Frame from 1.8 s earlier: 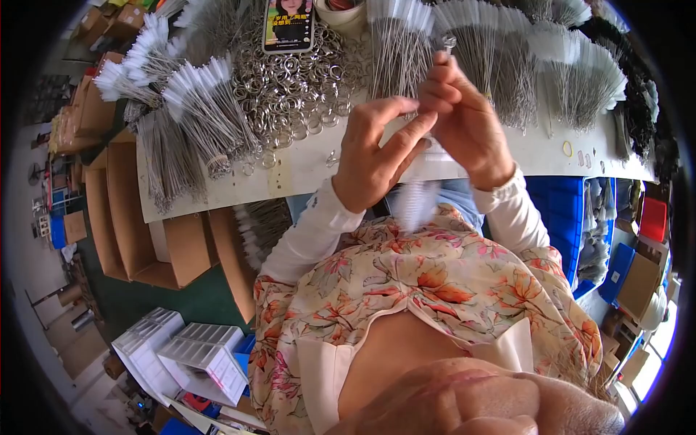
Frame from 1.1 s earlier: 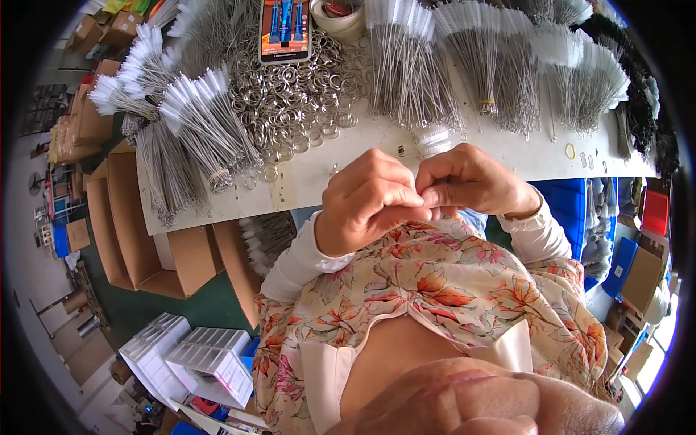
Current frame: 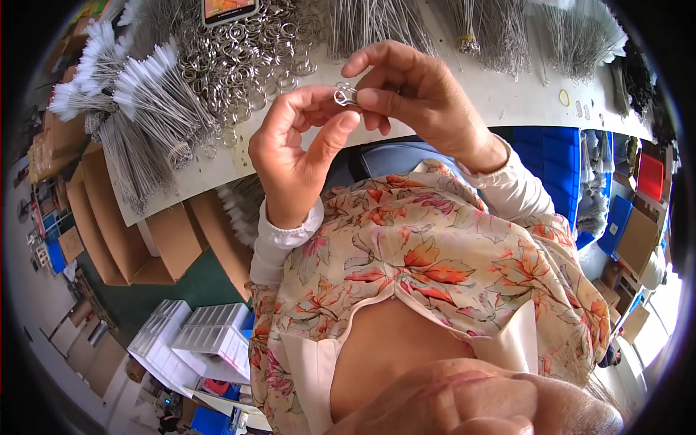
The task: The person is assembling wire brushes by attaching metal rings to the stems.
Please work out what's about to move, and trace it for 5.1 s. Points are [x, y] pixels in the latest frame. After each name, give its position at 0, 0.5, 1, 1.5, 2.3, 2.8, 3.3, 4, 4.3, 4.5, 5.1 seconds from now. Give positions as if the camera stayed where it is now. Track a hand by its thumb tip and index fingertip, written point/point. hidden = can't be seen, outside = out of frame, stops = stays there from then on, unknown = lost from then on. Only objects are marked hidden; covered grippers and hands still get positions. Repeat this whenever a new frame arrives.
bunch of white-bristled wire brushes: [397, 114] [398, 123] [405, 146] [486, 123] [429, 117] [400, 124] [389, 135] [345, 93] [350, 96] [349, 99] [357, 98]
set of wire brushes on a metal ring: [353, 99] [353, 99] [353, 99] [353, 99] [356, 107] [335, 128] [321, 135] [326, 116] [326, 121] [316, 126] [340, 124]
left hand: [351, 112]/[333, 97] [341, 109]/[333, 103] [370, 140]/[350, 121] [376, 146]/[360, 119] [290, 125]/[288, 127] [276, 134]/[282, 118] [284, 138]/[290, 116] [291, 93]/[276, 63] [286, 93]/[274, 61] [282, 93]/[277, 63] [294, 97]/[289, 64]
right hand: [364, 95]/[352, 90] [360, 92]/[355, 110] [372, 132]/[373, 147] [440, 140]/[438, 133] [366, 139]/[368, 134] [339, 149]/[339, 143] [339, 154]/[338, 147] [303, 68]/[301, 78] [310, 79]/[301, 80] [307, 93]/[309, 93] [314, 86]/[309, 92]

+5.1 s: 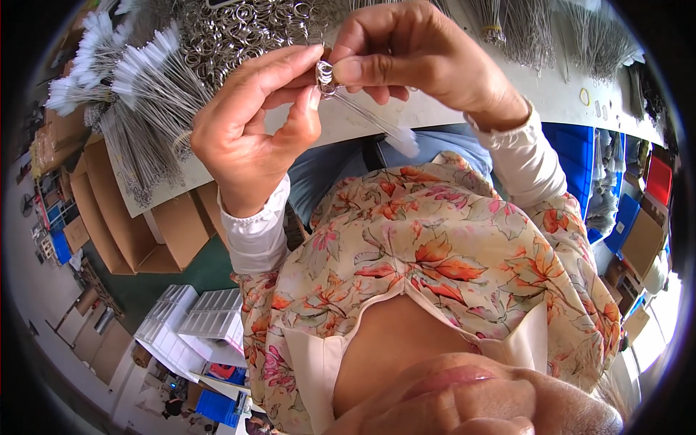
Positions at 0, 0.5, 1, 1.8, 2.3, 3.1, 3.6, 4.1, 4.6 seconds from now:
bunch of white-bristled wire brushes: [386, 87] [386, 96] [380, 98] [340, 166] [277, 215] [212, 254] [256, 224] hidden hidden
set of wire brushes on a metal ring: [370, 117] [361, 118] [321, 136] [280, 197] [249, 224] [214, 249] [256, 224] hidden hidden
left hand: [313, 83]/[309, 46] [309, 72]/[306, 35] [268, 88]/[287, 82] [207, 185]/[233, 176] [185, 226]/[199, 199] [225, 223]/[224, 211] [284, 204]/[280, 195] [228, 205]/[231, 188] [113, 89]/[130, 55]
right hand: [338, 72]/[331, 77] [342, 82]/[336, 84] [333, 95]/[317, 94] [284, 176]/[278, 169] [242, 217]/[232, 209] [224, 211]/[232, 213] [288, 158]/[290, 154] [282, 155]/[279, 151] outside

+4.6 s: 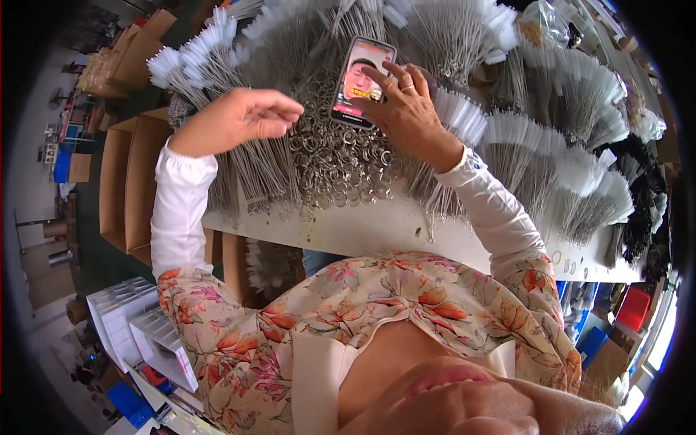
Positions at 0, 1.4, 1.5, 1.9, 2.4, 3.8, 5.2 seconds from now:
bunch of white-bristled wire brushes: hidden hidden hidden hidden hidden [459, 68] [491, 270]
left hand: [285, 132]/[300, 112] [315, 34]/[308, 32] [317, 30]/[314, 30] [310, 13]/[308, 17] [315, 8]/[310, 12] [415, 136]/[424, 102] [384, 216]/[379, 204]
right hand: [373, 115]/[359, 100] [567, 28]/[558, 27] [565, 50]/[559, 50] [509, 58]/[514, 58] [519, 54]/[522, 58] [549, 102]/[521, 81] [437, 269]/[438, 268]

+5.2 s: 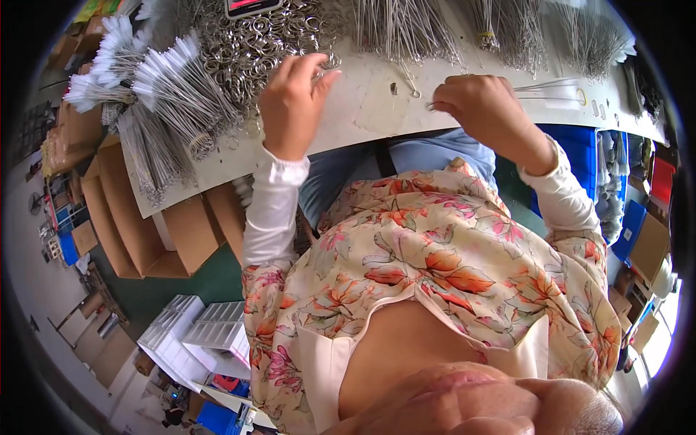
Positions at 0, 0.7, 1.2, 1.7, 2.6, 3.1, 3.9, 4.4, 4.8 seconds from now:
bunch of white-bristled wire brushes: [506, 96] [425, 67] [431, 86] [427, 89] [447, 151] [481, 104] [425, 96] [448, 97] [413, 80]
metal ring: [329, 62] [319, 45] [342, 74] [341, 72] [341, 72] [342, 82] [357, 84] [365, 96] [357, 66]
left hand: [338, 76]/[324, 64] [301, 45]/[313, 47] [338, 74]/[331, 66] [371, 95]/[357, 96] [419, 150]/[403, 124] [340, 96]/[339, 85] [339, 83]/[351, 74] [356, 104]/[360, 83] [352, 81]/[342, 49]
right hand: [434, 115]/[436, 115] [373, 64]/[370, 58] [383, 90]/[378, 78] [385, 80]/[382, 74] [416, 131]/[418, 151] [429, 112]/[428, 111] [375, 114]/[368, 104] [394, 135]/[376, 120] [378, 56]/[367, 66]

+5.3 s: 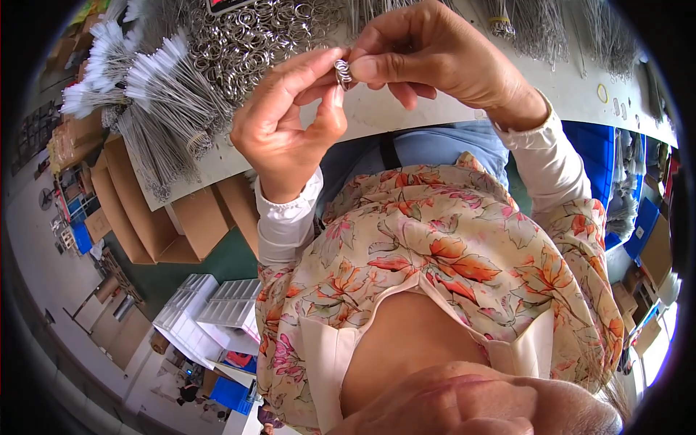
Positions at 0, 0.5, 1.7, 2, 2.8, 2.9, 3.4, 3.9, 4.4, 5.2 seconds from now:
bunch of white-bristled wire brushes: [397, 78] [401, 74] [479, 106] [480, 106] [429, 102] [439, 98] [426, 93] [388, 91] [414, 78] [428, 79]
metal ring: [341, 76] [407, 164] hidden hidden [351, 80] [338, 95] [314, 100] [318, 79] [326, 77] [354, 99]
left hand: [338, 84]/[325, 50] [311, 62]/[309, 36] [395, 101]/[393, 95] [382, 134]/[380, 126] [331, 77]/[335, 58] [324, 95]/[333, 73] [311, 111]/[299, 77] [316, 93]/[297, 62] [315, 91]/[313, 56] [177, 54]/[174, 60]
right hand: [360, 67]/[352, 74] [359, 57]/[358, 61] [421, 97]/[423, 94] [423, 96]/[425, 93] [372, 120]/[360, 101] [374, 132]/[355, 120] [357, 131]/[349, 126] [334, 83]/[332, 91] [352, 97]/[349, 86] outside

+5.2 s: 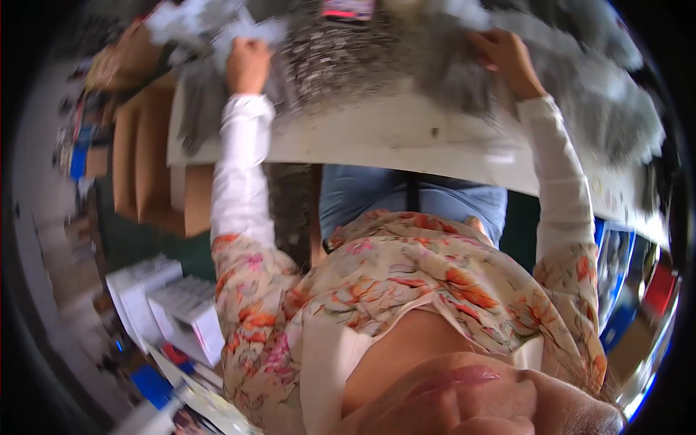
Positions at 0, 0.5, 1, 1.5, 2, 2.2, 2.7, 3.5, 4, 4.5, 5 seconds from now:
bunch of white-bristled wire brushes: [457, 150] [457, 150] [457, 150] [457, 150] [457, 150] [457, 150] [457, 150] [457, 150] [454, 150] [445, 168] [428, 163]
metal ring: [396, 142] [396, 142] [396, 142] [396, 142] [396, 142] [396, 142] [396, 142] [396, 142] [399, 130] [422, 139] [414, 133]
bunch of white-bristled wire brushes: hidden hidden hidden hidden [607, 65] [439, 58] [497, 119] [590, 191] [478, 159] [468, 182] [451, 155]
left hand: [260, 40]/[253, 44] [192, 93]/[183, 100] [189, 97]/[190, 102] [184, 84]/[189, 77] [326, 75]/[342, 65] [427, 82]/[431, 77] [454, 130]/[471, 106] [391, 118]/[383, 115] [391, 125]/[397, 120] [414, 144]/[429, 122] [401, 132]/[416, 105]

